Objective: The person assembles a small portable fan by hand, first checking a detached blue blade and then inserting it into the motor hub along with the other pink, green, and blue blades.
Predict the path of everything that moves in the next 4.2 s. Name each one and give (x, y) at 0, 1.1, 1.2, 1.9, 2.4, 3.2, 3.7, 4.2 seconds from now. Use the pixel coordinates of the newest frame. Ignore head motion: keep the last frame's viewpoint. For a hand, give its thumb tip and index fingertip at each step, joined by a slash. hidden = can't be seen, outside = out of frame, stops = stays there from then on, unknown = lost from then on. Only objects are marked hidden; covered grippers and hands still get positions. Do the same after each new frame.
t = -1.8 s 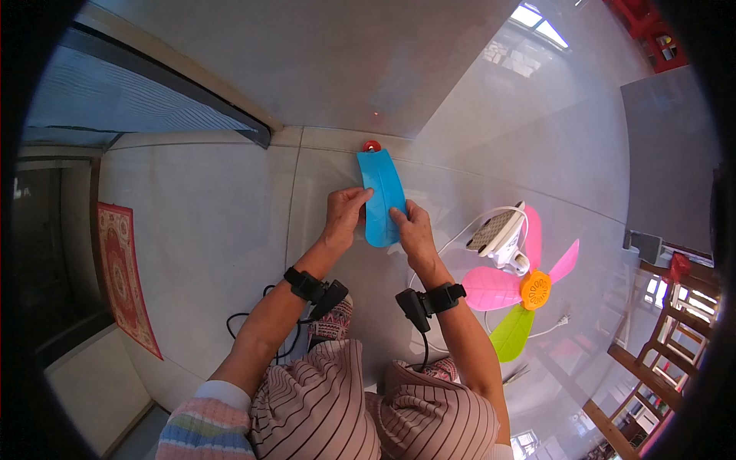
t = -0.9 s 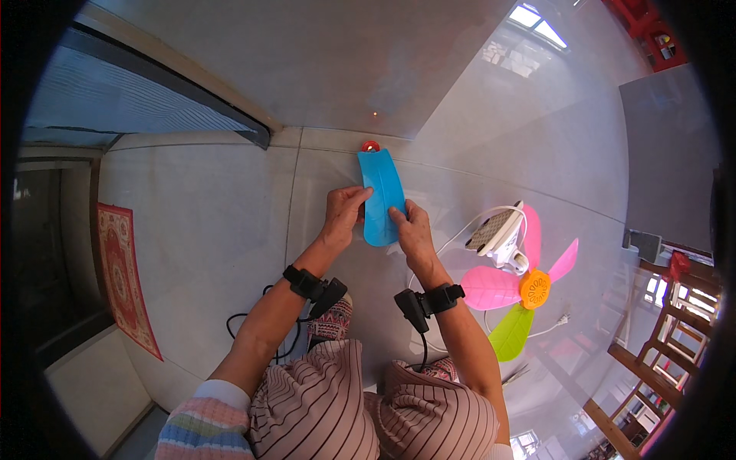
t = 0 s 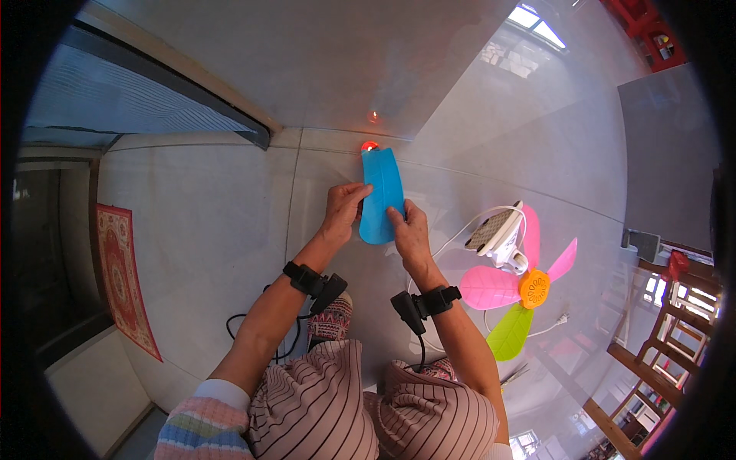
blue fan blade: (381, 195) (378, 197) (377, 197) (376, 198) (376, 198) (376, 197) (379, 196) (384, 210)
left hand: (370, 186)/(374, 194) (367, 187)/(368, 198) (367, 186)/(369, 198) (363, 190)/(365, 201) (363, 188)/(365, 200) (364, 187)/(365, 199) (367, 186)/(369, 196) (373, 207)/(375, 214)
right hand: (390, 210)/(389, 211) (386, 212)/(387, 212) (386, 212)/(387, 212) (383, 213)/(387, 217) (384, 212)/(388, 218) (383, 212)/(383, 212) (385, 211)/(385, 211) (396, 227)/(395, 221)

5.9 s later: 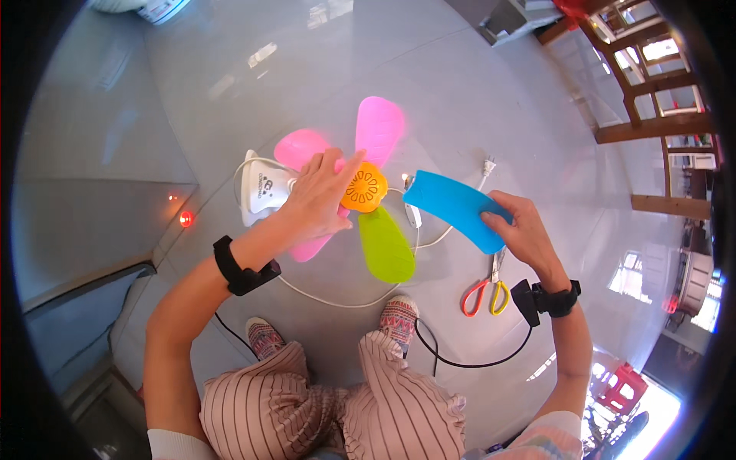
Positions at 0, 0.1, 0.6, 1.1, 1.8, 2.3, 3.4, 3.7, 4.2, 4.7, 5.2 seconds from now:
blue fan blade: (457, 207) (460, 214) (450, 225) (421, 236) (402, 232) (403, 235) (371, 226) (377, 226) (420, 179) (417, 170) (404, 159)
small fan with pink and green blades: (354, 189) (361, 189) (335, 201) (314, 227) (306, 227) (310, 228) (311, 220) (315, 220) (312, 207) (321, 205) (315, 206)
left hand: (345, 218)/(364, 155) (353, 216)/(382, 161) (326, 222)/(341, 179) (323, 248)/(300, 205) (317, 245)/(296, 203) (323, 249)/(305, 207) (325, 243)/(309, 203) (332, 239)/(316, 199) (329, 225)/(308, 181) (338, 221)/(317, 177) (332, 217)/(312, 176)
right hand: (488, 217)/(487, 209) (490, 222)/(488, 215) (486, 229)/(478, 223) (461, 236)/(454, 232) (443, 226)/(440, 225) (443, 229)/(441, 228) (420, 226)/(418, 219) (427, 227)/(418, 216) (422, 236)/(424, 174) (358, 193)/(363, 180) (351, 186)/(358, 179)

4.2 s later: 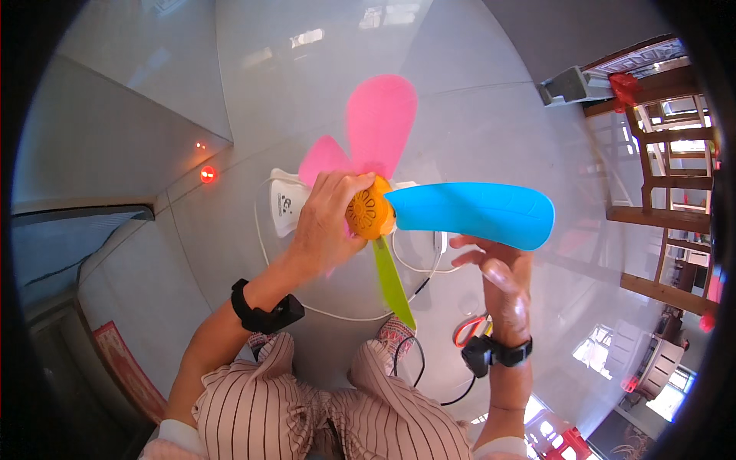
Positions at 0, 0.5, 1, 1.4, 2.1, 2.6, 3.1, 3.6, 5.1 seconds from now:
blue fan blade: (474, 212) (481, 204) (475, 191) (476, 196) (483, 197) (493, 211) (481, 213) (465, 216) (251, 170)
small fan with pink and green blades: (368, 207) (380, 208) (377, 207) (375, 206) (388, 204) (402, 213) (393, 214) (364, 226) (345, 238)
left hand: (371, 229)/(372, 180) (380, 227)/(381, 179) (377, 222)/(378, 177) (379, 223)/(378, 179) (386, 221)/(389, 180) (400, 225)/(411, 191) (391, 228)/(400, 191) (368, 242)/(369, 200) (322, 215)/(335, 188)
right hand: (486, 265)/(487, 210) (419, 208)/(425, 197) (415, 199)/(421, 195) (411, 204)/(418, 193) (427, 204)/(434, 197) (446, 214)/(458, 202) (433, 214)/(439, 207) (401, 223)/(407, 219) (362, 286)/(384, 235)

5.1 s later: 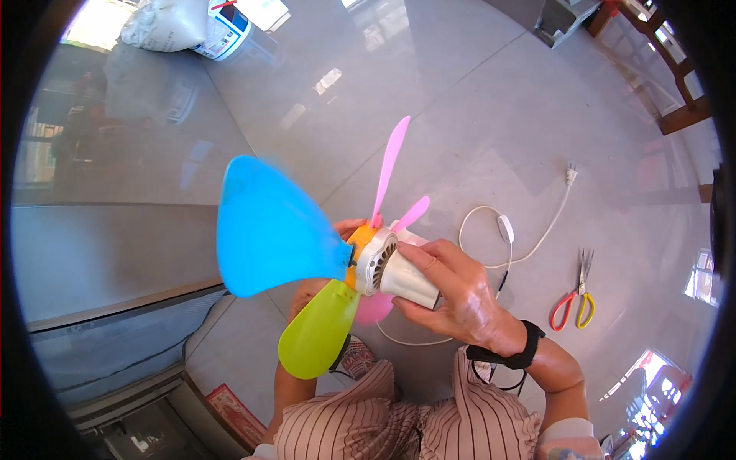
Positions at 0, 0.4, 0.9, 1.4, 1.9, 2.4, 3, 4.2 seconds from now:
blue fan blade: (274, 230) (276, 223) (271, 230) (278, 256) (294, 260) (279, 246) (269, 246) (379, 251)
small fan with pink and green blades: (377, 261) (381, 259) (376, 261) (373, 262) (375, 262) (373, 260) (374, 262) (411, 254)
left hand: (350, 247)/(362, 218) (289, 294)/(287, 245) (337, 267)/(330, 254) (340, 271)/(336, 257) (343, 270)/(339, 257) (337, 272)/(334, 258) (311, 308)/(294, 270) (379, 258)/(389, 225)
right hand: (405, 301)/(405, 248) (405, 298)/(409, 252) (400, 300)/(406, 256) (398, 303)/(403, 259) (397, 304)/(403, 258) (393, 302)/(400, 256) (392, 303)/(399, 258) (448, 279)/(437, 238)

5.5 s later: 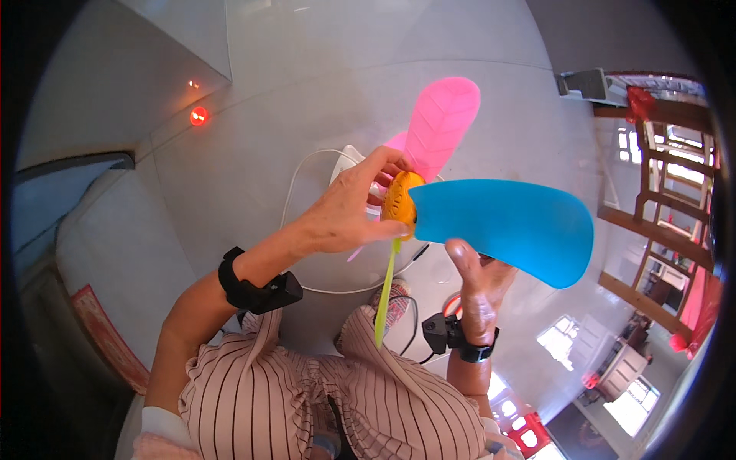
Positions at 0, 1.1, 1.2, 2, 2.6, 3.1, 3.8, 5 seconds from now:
blue fan blade: (506, 224) (553, 227) (554, 227) (537, 213) (494, 271) (349, 221) (357, 214) (284, 79)
small fan with pink and green blades: (400, 205) (457, 216) (458, 216) (446, 213) (406, 214) (396, 223) (407, 223) (364, 160)
left hand: (408, 235)/(415, 171) (465, 238)/(449, 189) (467, 237)/(450, 189) (458, 235)/(439, 190) (415, 256)/(401, 198) (382, 251)/(371, 183) (360, 252)/(370, 181) (313, 196)/(306, 173)
right hand: (441, 246)/(471, 218) (495, 221)/(505, 220) (497, 220)/(506, 220) (486, 213)/(491, 207) (414, 250)/(423, 231) (451, 300)/(476, 235) (430, 243)/(463, 193) (393, 203)/(435, 174)

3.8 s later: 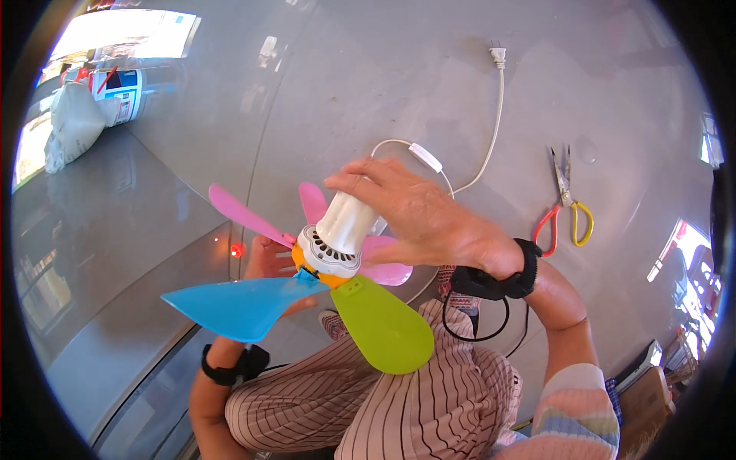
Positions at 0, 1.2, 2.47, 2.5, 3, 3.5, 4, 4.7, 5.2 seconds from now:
blue fan blade: (241, 306) (184, 266) (245, 237) (247, 236) (270, 241) (274, 249) (231, 241) (232, 239) (237, 249)
small fan with pink and green blades: (329, 252) (270, 234) (278, 240) (278, 241) (292, 245) (294, 249) (272, 247) (274, 241) (279, 245)
scissors with red and yellow handles: (565, 205) (565, 205) (505, 192) (481, 202) (336, 228) (331, 233) (318, 209) (334, 199) (545, 179)
left hand: (317, 297)/(289, 239) (276, 275)/(277, 255) (268, 277)/(271, 236) (269, 277)/(273, 235) (270, 283)/(278, 237) (270, 284)/(280, 241) (263, 278)/(267, 244) (267, 276)/(271, 251) (273, 275)/(272, 238)
right hand: (373, 245)/(339, 187) (295, 254)/(291, 210) (514, 233)/(519, 200) (496, 236)/(499, 199) (377, 244)/(341, 211) (383, 242)/(335, 212) (365, 227)/(339, 199) (387, 223)/(361, 184) (545, 200)/(558, 183)

